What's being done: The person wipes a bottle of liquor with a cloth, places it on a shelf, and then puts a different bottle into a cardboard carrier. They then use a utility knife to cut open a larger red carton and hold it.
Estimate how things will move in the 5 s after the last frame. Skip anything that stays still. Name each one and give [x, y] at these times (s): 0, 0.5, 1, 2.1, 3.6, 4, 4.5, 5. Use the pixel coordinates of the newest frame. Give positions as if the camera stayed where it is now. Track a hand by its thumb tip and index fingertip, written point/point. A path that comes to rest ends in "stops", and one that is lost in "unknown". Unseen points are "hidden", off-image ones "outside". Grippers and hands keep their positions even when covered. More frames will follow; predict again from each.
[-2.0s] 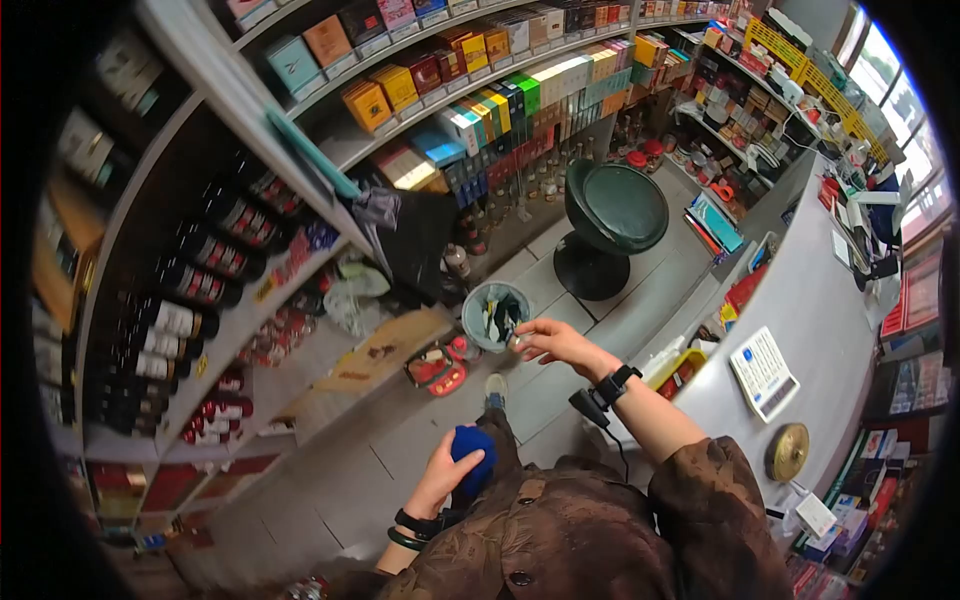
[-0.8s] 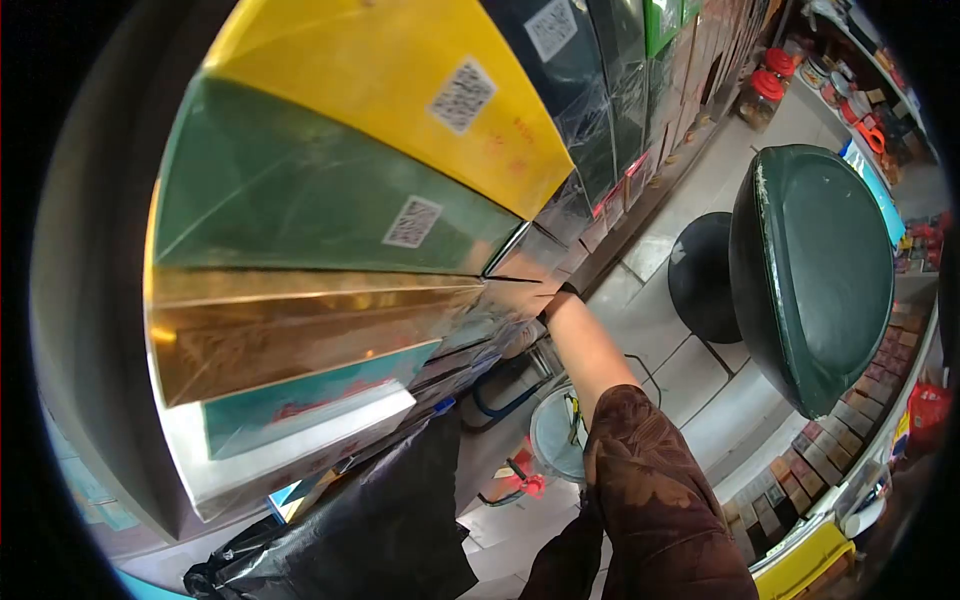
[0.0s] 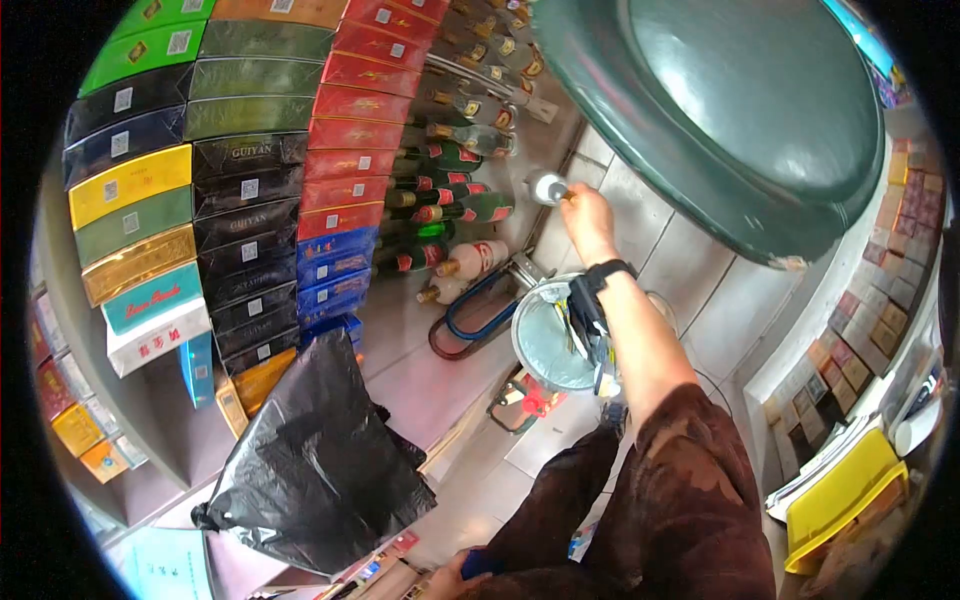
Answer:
blue cloth: [478, 564] [467, 576] outside outside hidden hidden hidden hidden
clear liquor bottle with gold cap: [549, 189] [721, 339] [648, 559] hidden hidden hidden hidden hidden
left hand: [494, 574]/[485, 547] [475, 587]/[472, 556] outside/[460, 590] outside unknown
right hand: [566, 199]/[571, 190] [726, 359]/[733, 350] [647, 580]/[661, 572] unknown

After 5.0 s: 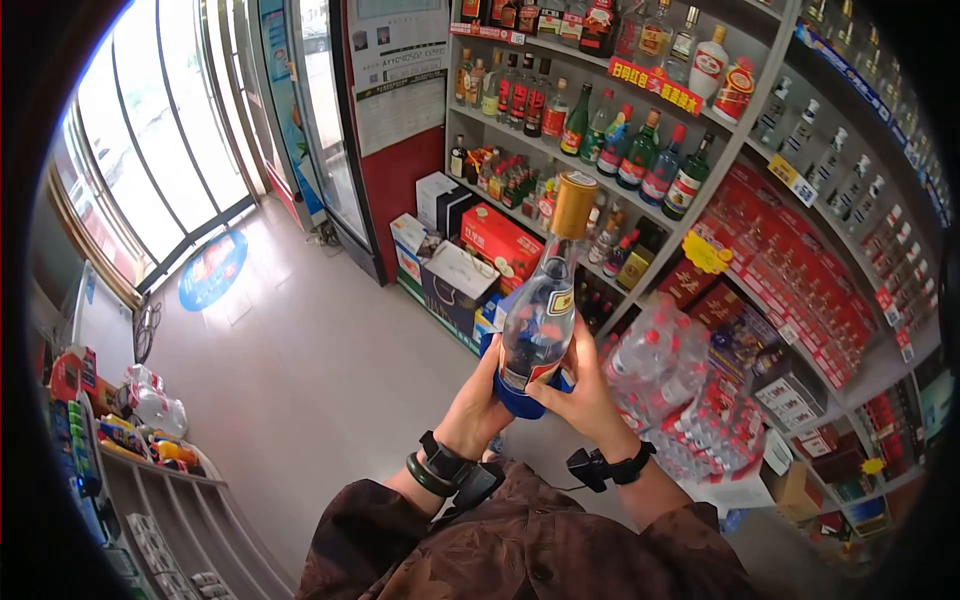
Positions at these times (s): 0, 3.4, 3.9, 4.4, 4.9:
blue cloth: [518, 394] hidden hidden hidden [443, 287]
clear liquor bottle with gold cap: [542, 312] hidden hidden outside outside

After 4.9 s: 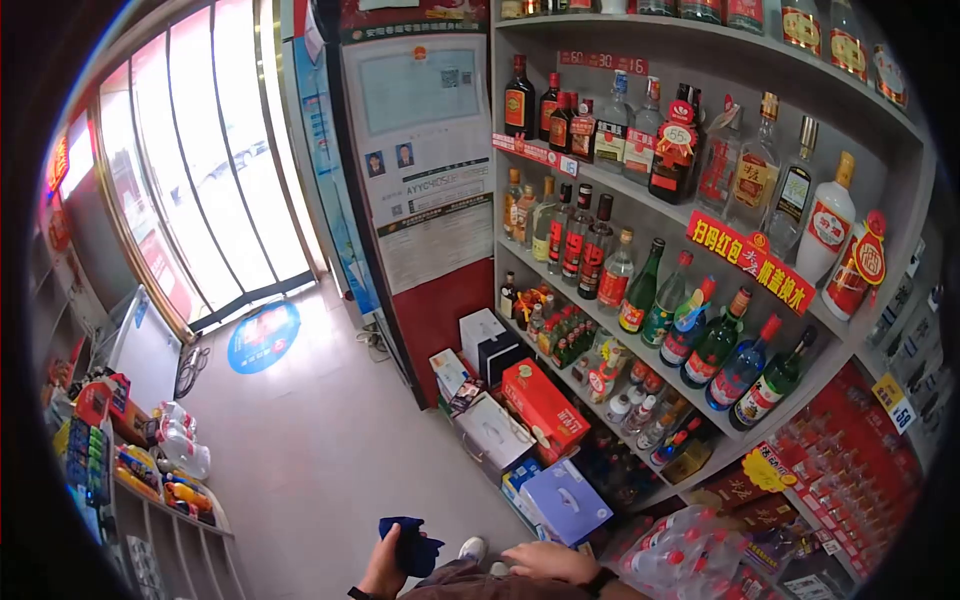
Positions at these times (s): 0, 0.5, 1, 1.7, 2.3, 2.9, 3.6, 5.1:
blue cloth: [411, 546] [350, 580] outside outside hidden hidden hidden hidden
left hand: [400, 524]/[422, 526] [331, 562]/[355, 558] [280, 583]/[300, 582] outside unknown
right hand: [511, 571]/[504, 554] outside/[458, 591] outside outside unknown

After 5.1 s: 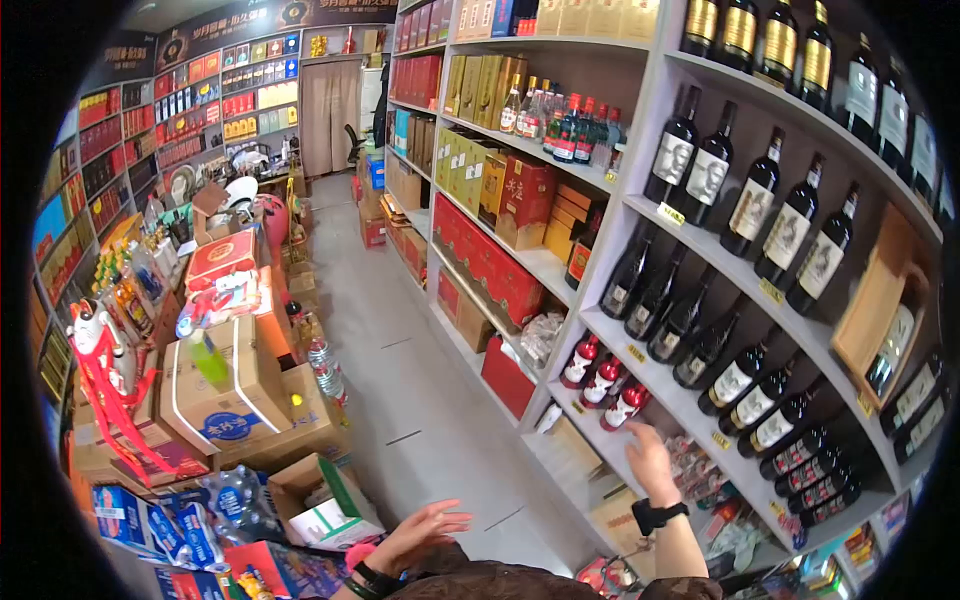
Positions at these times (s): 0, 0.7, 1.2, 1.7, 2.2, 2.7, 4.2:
large dark liquor bottle with red cap and orange label: [582, 252] [582, 252] [578, 255] [560, 247] [500, 302] [406, 344] outside
left hand: [444, 515]/[458, 503] [399, 301]/[411, 309] [393, 295]/[405, 304] [420, 295]/[430, 303] [456, 335]/[440, 313] [399, 342]/[401, 333] outside
right hand: [630, 446]/[631, 427] [547, 241]/[541, 228] [582, 217]/[588, 209] [545, 226]/[553, 215] [510, 268]/[511, 254] [380, 280]/[374, 275] outside

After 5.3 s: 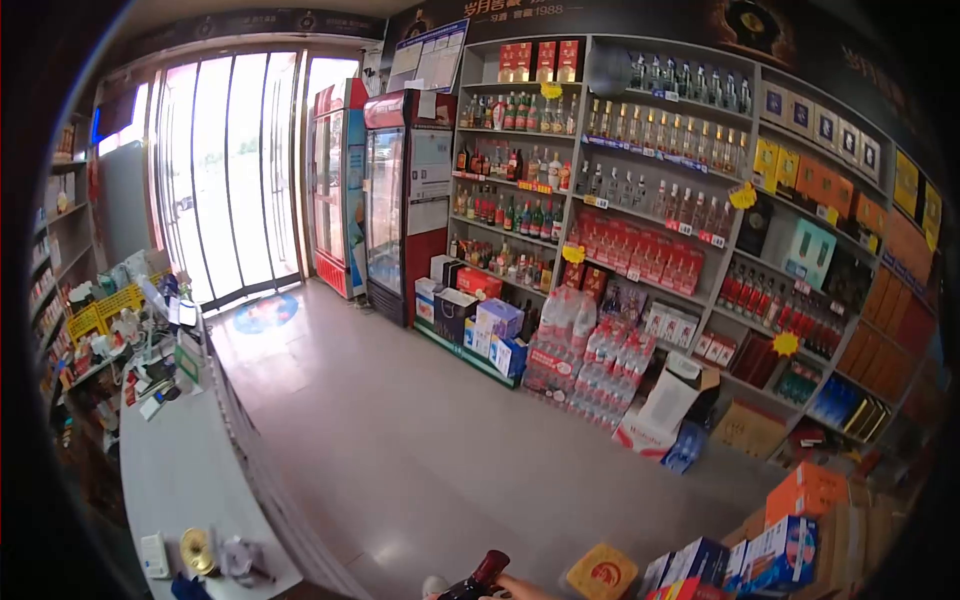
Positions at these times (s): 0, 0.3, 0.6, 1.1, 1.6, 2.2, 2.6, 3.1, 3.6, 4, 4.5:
large dark liquor bottle with red cap and orange label: [473, 585] [458, 455] [441, 365] [426, 281] [424, 241] [433, 211] [444, 172] [454, 154] stops
left hand: outside/[458, 597] [442, 488]/[441, 468] [438, 387]/[438, 374] [429, 291]/[426, 287] [424, 257]/[426, 257] [432, 223]/[433, 221] [424, 216]/[425, 216] [422, 217]/[425, 217] [415, 219]/[416, 220] stops
right hand: outside/[475, 582] [466, 465]/[465, 455] [467, 409]/[473, 388] [444, 281]/[443, 274] [428, 236]/[425, 235] [435, 208]/[435, 209] [449, 168]/[450, 167] [454, 141]/[458, 143] stops

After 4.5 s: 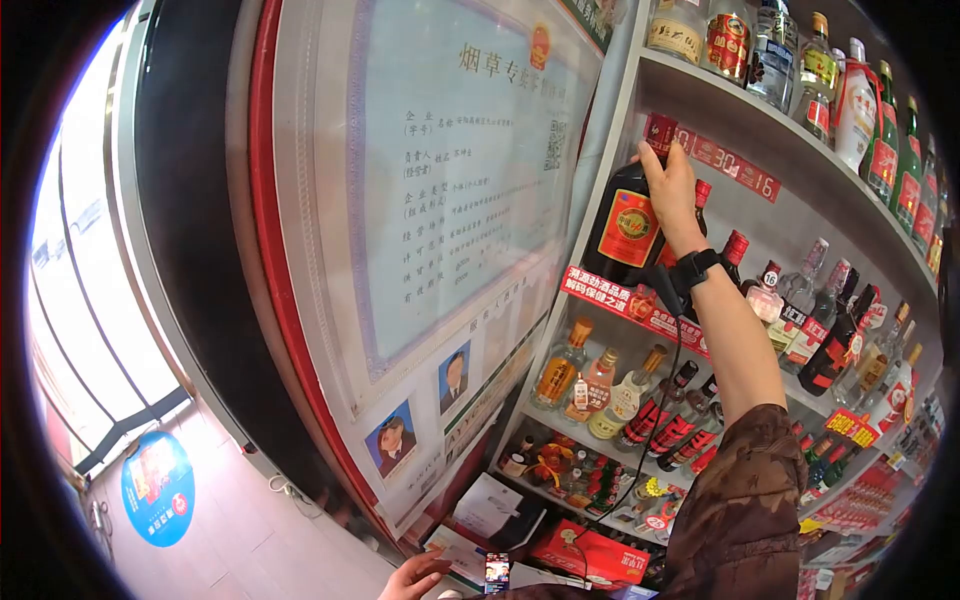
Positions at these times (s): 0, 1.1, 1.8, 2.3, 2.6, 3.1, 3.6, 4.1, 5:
left hand: [438, 576]/[440, 555] [438, 564]/[442, 543] [448, 577]/[456, 562] outside outside unknown
right hand: [643, 142]/[650, 152] [658, 236]/[678, 224] [640, 261]/[663, 249] outside unknown

